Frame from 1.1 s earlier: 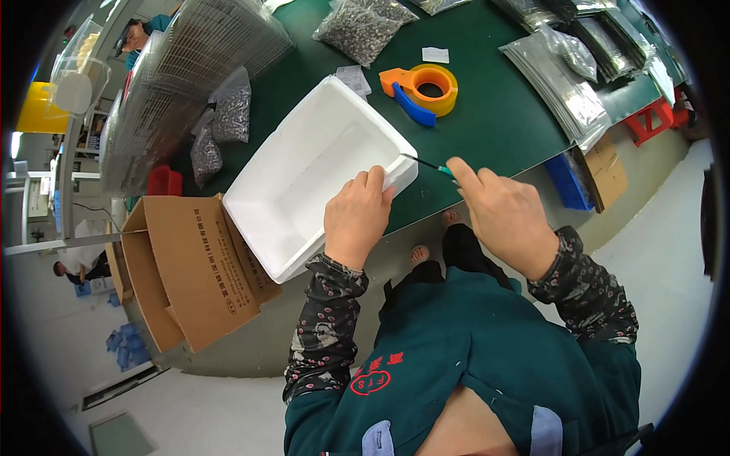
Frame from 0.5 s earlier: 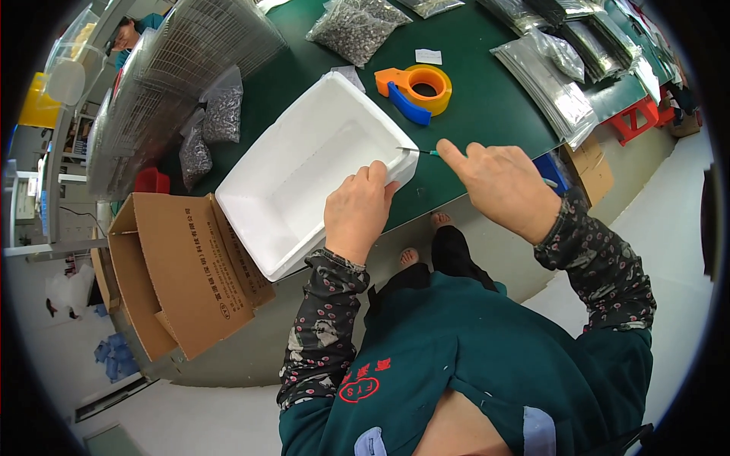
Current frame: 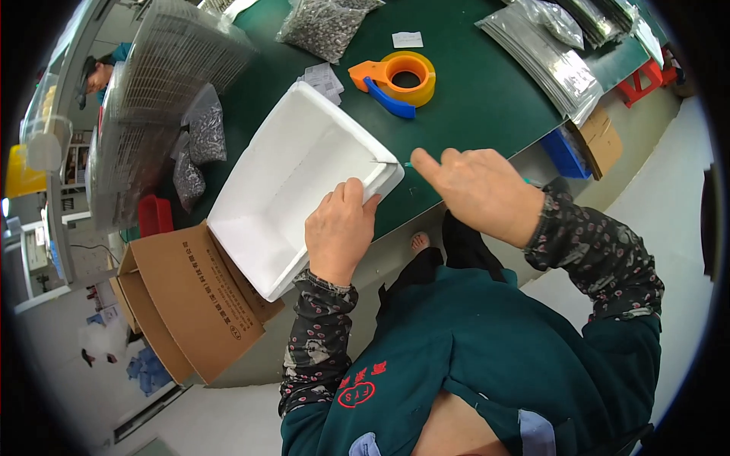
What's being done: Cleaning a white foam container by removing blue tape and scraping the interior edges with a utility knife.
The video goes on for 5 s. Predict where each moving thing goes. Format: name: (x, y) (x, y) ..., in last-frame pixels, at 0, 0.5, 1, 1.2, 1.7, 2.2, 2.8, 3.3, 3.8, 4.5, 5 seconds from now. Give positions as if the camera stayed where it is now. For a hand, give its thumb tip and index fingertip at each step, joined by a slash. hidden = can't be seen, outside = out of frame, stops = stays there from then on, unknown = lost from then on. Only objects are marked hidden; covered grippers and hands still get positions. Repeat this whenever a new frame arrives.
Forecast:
white foam container: (299, 188) (304, 182) (305, 180) (306, 179) (310, 177) (309, 175) (312, 179) (316, 183) (312, 179) (314, 194) (283, 187)
teal utility knife: (413, 165) (405, 168) (406, 172) (422, 178) (417, 177) (411, 176) (421, 187) (422, 185) (433, 171) (455, 185) (431, 196)
left hand: (374, 199)/(355, 202) (369, 203)/(350, 205) (369, 203)/(349, 202) (366, 204)/(347, 205) (370, 201)/(350, 199) (369, 206)/(350, 206) (369, 210)/(350, 210) (375, 211)/(356, 210) (374, 201)/(355, 201) (302, 233)/(277, 177) (356, 231)/(340, 208)
right hand: (448, 184)/(442, 166) (434, 191)/(431, 174) (432, 201)/(432, 177) (444, 205)/(444, 181) (437, 202)/(437, 183) (430, 193)/(428, 185) (442, 201)/(438, 188) (441, 198)/(438, 189) (451, 179)/(449, 172) (468, 198)/(466, 184) (451, 209)/(453, 197)

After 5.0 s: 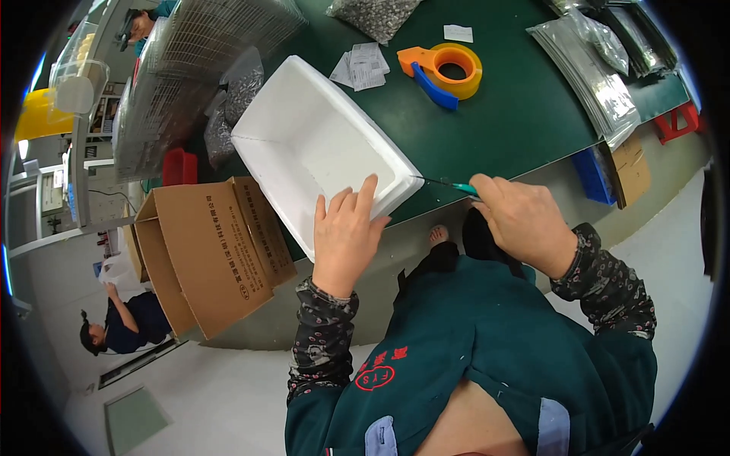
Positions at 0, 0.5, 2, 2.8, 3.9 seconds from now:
white foam container: (319, 154) (317, 154) (330, 144) stops
teal utility knife: (465, 188) (446, 174) (427, 173) (431, 176) (451, 181)
left hand: (385, 210)/(373, 184) (398, 198)/(379, 193) (394, 198)/(374, 194) stops
right hand: (482, 205)/(487, 193) (467, 194)/(474, 184) (451, 204)/(449, 182) (451, 216)/(449, 182) (471, 191)/(470, 182)

